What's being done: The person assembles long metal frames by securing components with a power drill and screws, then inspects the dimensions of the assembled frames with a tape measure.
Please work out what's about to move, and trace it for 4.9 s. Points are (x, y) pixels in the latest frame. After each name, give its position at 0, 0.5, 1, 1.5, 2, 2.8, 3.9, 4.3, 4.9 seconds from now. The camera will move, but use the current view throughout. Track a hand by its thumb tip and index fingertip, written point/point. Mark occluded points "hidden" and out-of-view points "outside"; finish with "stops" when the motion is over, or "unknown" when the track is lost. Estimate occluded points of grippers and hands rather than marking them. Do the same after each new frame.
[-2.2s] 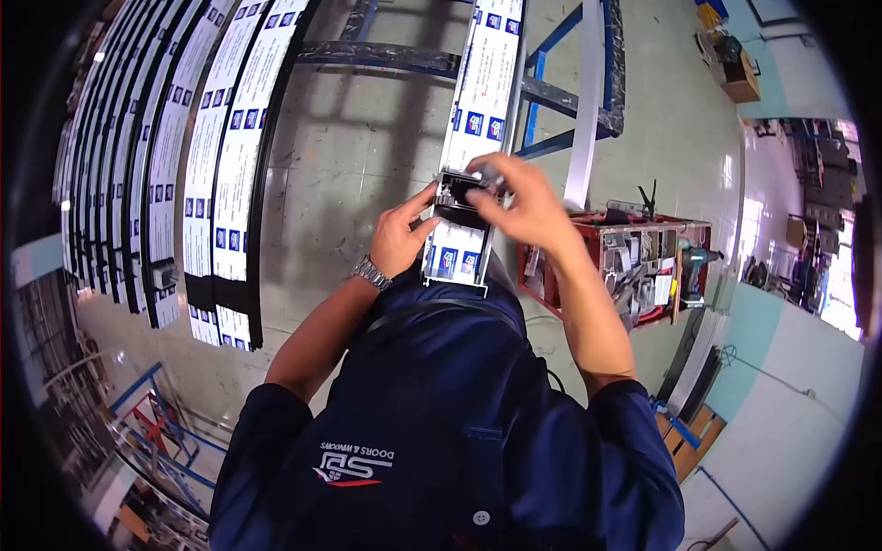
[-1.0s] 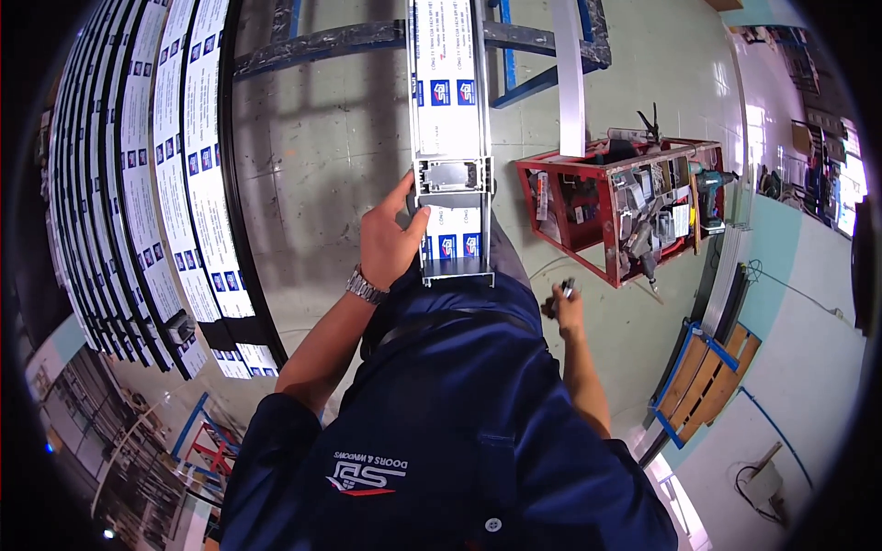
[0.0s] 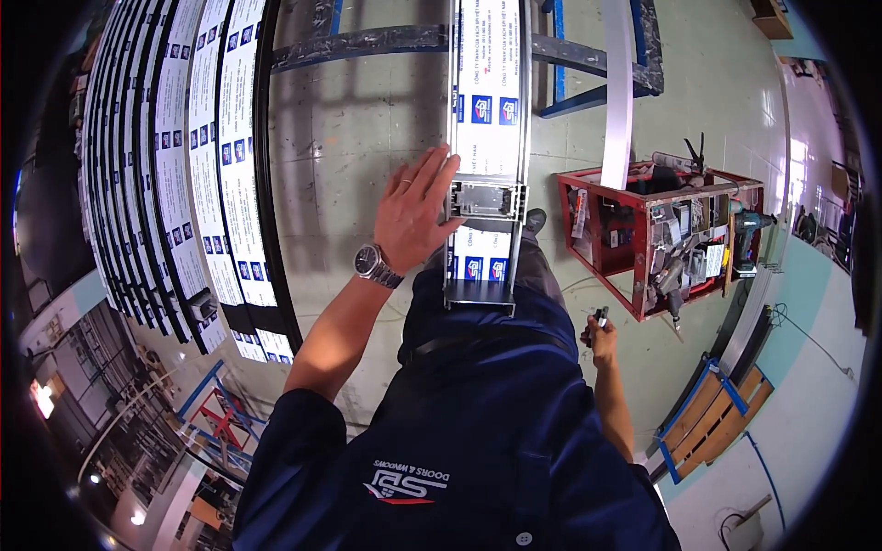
small black and silver jig block: (595, 325) (598, 328) (649, 302) (698, 252) (703, 204) hidden hidden hidden hidden
teal and black cordless drill: (750, 229) (750, 229) (750, 229) (750, 229) (750, 229) (750, 229) (738, 223) (741, 220) (784, 225)
left hand: (457, 218)/(456, 158) (458, 220)/(453, 157) (440, 212)/(442, 158) (578, 274)/(584, 222) (679, 273)/(685, 246) (664, 185)/(665, 177) (578, 312)/(576, 299) (471, 351)/(463, 342) (414, 256)/(402, 236)
right hand: (590, 315)/(591, 321) (592, 320)/(592, 325) (645, 291)/(642, 296) (697, 254)/(696, 258) (701, 215)/(703, 206) (654, 280)/(664, 271) (724, 237)/(743, 226) (734, 232)/(751, 224) (726, 220)/(738, 201)

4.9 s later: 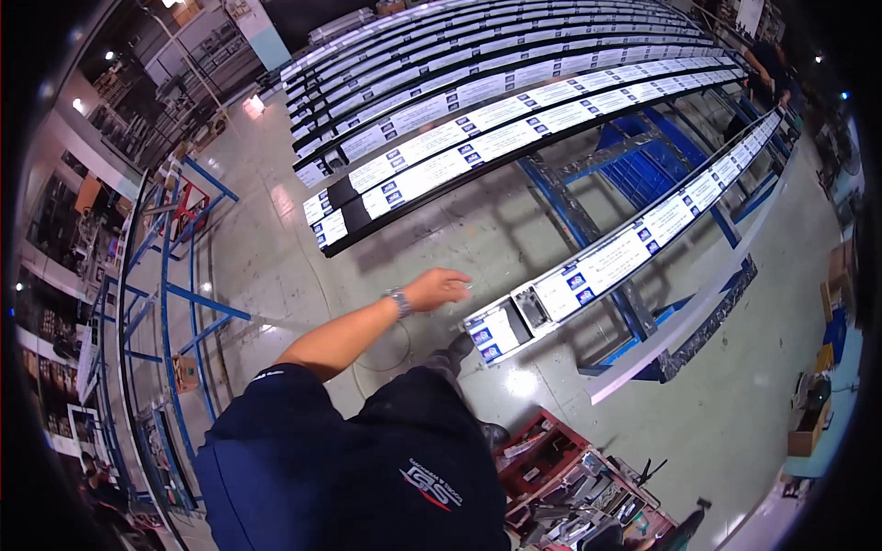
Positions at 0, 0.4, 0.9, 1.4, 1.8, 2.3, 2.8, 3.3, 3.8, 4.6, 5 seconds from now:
teal and black cordless drill: (682, 530) (588, 457) (557, 360) (563, 334) (569, 316) (562, 328) (560, 305) (579, 386) (598, 363) (566, 317) (563, 315)
left hand: (467, 295)/(470, 285) (524, 317)/(536, 289) (524, 329)/(535, 294) (524, 332)/(537, 293) (523, 334)/(538, 293) (522, 337)/(537, 293) (522, 342)/(535, 299) (522, 357)/(536, 308) (530, 351)/(546, 304) (517, 336)/(534, 295) (517, 338)/(534, 295)
right hand: (636, 499)/(656, 496) (550, 466)/(550, 467) (518, 389)/(537, 383) (536, 373)/(555, 358) (543, 348)/(555, 342) (554, 373)/(563, 342) (554, 342)/(566, 320) (597, 396)/(593, 403) (619, 358)/(597, 378) (563, 339)/(567, 328) (561, 336)/(571, 335)

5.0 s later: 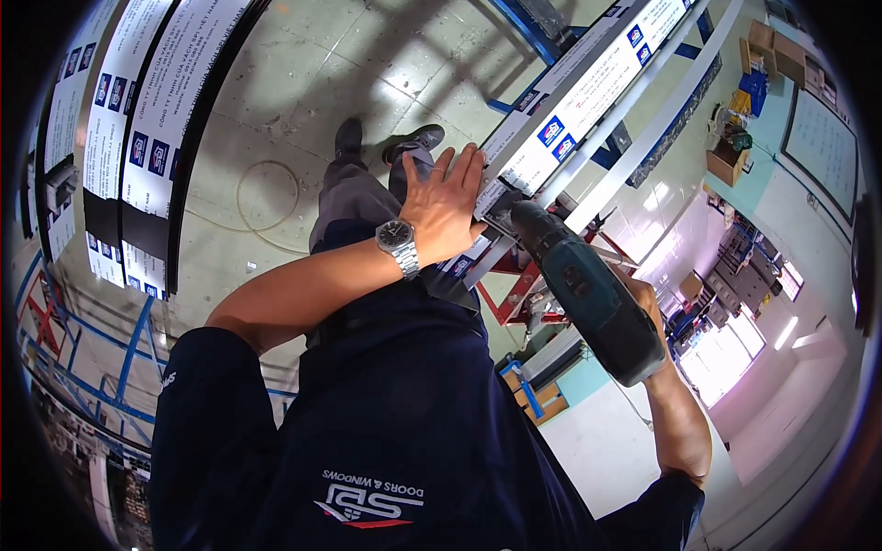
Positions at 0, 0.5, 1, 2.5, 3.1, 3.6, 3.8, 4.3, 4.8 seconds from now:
teal and black cordless drill: (586, 292) (584, 294) (604, 323) (558, 319) (558, 317) (562, 320) (559, 320) (564, 326) (538, 304)
left hand: (478, 225)/(478, 152) (479, 224)/(478, 151) (474, 222)/(477, 153) (464, 238)/(474, 153) (463, 237)/(472, 152) (462, 237)/(472, 151) (461, 237)/(470, 152) (466, 232)/(469, 145) (463, 225)/(464, 151)
right hand: (584, 314)/(588, 293) (581, 311)/(589, 282) (592, 345)/(595, 308) (558, 335)/(564, 312) (564, 335)/(572, 319) (566, 344)/(573, 312) (559, 348)/(570, 312) (561, 347)/(563, 295) (539, 330)/(545, 278)

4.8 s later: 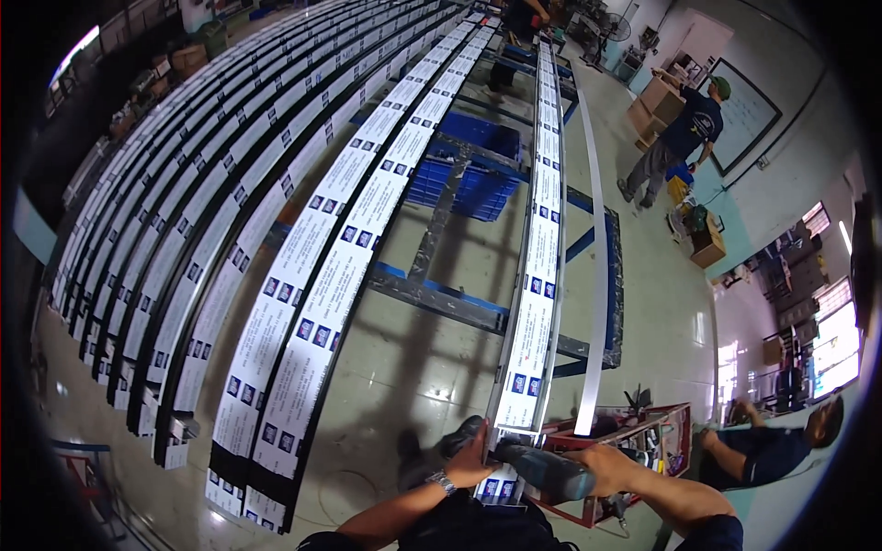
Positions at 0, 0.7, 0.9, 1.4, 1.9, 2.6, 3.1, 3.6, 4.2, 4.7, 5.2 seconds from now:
teal and black cordless drill: (544, 471) (633, 473) (635, 491) (656, 472) (673, 446) (678, 439) stops
left hand: (502, 464)/(481, 418) (493, 456)/(475, 419) (486, 457)/(474, 443) (471, 449)/(436, 422) (479, 463)/(443, 422) (481, 469)/(422, 432) (494, 464)/(430, 433) (517, 457)/(489, 430) (555, 471)/(563, 454) (564, 482)/(559, 472) (572, 497)/(572, 483)
right hand: (572, 491)/(559, 461) (623, 490)/(628, 478) (627, 498)/(632, 486) (642, 487)/(659, 474) (667, 459)/(682, 446) (610, 445)/(612, 444) (615, 442)/(616, 440) (634, 424)/(630, 422) (578, 464)/(578, 444) (599, 480)/(612, 473) (590, 494)/(605, 479)

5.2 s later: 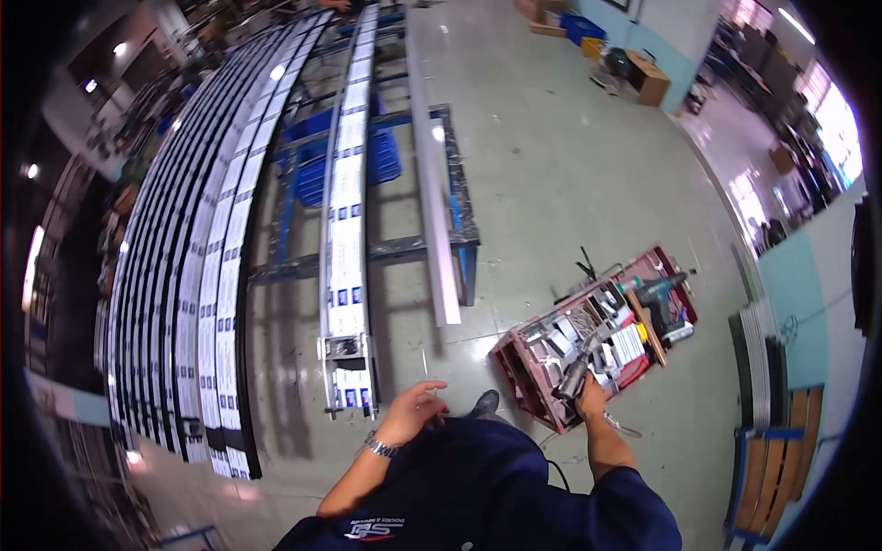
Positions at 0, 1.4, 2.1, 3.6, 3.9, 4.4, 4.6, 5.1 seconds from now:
grey pneumatic screwdriver with air hose: (573, 377) (408, 434) (399, 437) (326, 357) (338, 355) stops
left hand: (443, 404)/(445, 389) (338, 387)/(339, 388) (343, 381)/(351, 381) (329, 374)/(332, 359) (334, 376)/(338, 361) stops
right hand: (579, 397)/(590, 374) (420, 450)/(413, 424) (407, 450)/(408, 429) (346, 371)/(338, 345) (356, 372)/(351, 340) (362, 378)/(363, 346) (359, 380)/(359, 344) (353, 389)/(360, 347)

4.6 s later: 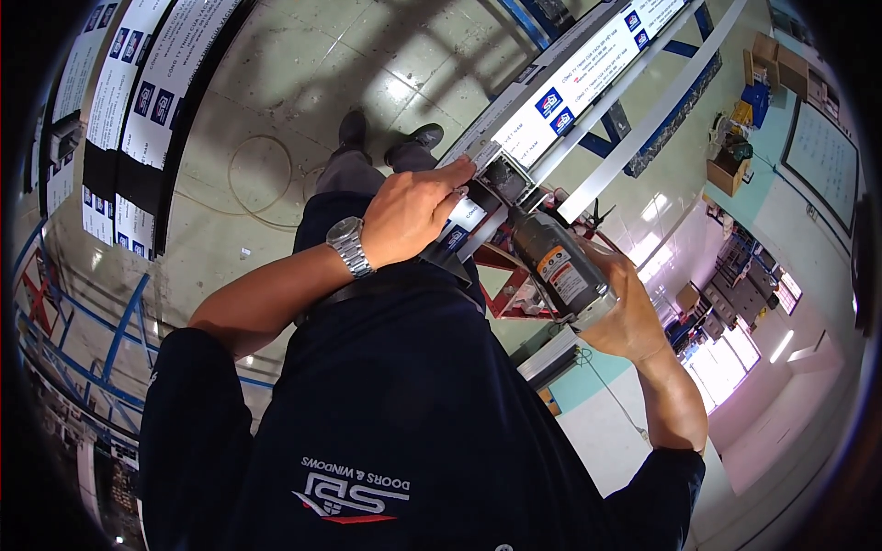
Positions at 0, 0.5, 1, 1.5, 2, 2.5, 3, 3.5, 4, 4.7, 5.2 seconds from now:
grey pneumatic screwdriver with air hose: (561, 267) (558, 265) (556, 262) (557, 256) (640, 282) (555, 339) (553, 348) (583, 325) (594, 284) (583, 237) (585, 229)
metal screw: hidden hidden hidden hidden hidden (457, 193) (479, 210) (514, 200) hidden hidden hidden
left hand: (456, 193)/(470, 169) (456, 195)/(469, 170) (455, 195)/(469, 171) (459, 192)/(471, 168) (434, 195)/(446, 173) (463, 197)/(470, 200) (477, 195)/(483, 203) (516, 188)/(525, 202) (518, 171)/(537, 188) (456, 190)/(471, 153) (457, 188)/(474, 153)
right hand: (560, 316)/(570, 246) (550, 326)/(564, 245) (554, 317)/(561, 240) (558, 317)/(568, 231) (600, 326)/(612, 295) (512, 360)/(528, 336) (511, 362)/(523, 340) (543, 341)/(548, 328) (570, 311)/(576, 287) (584, 284)/(604, 217) (592, 272)/(590, 208)

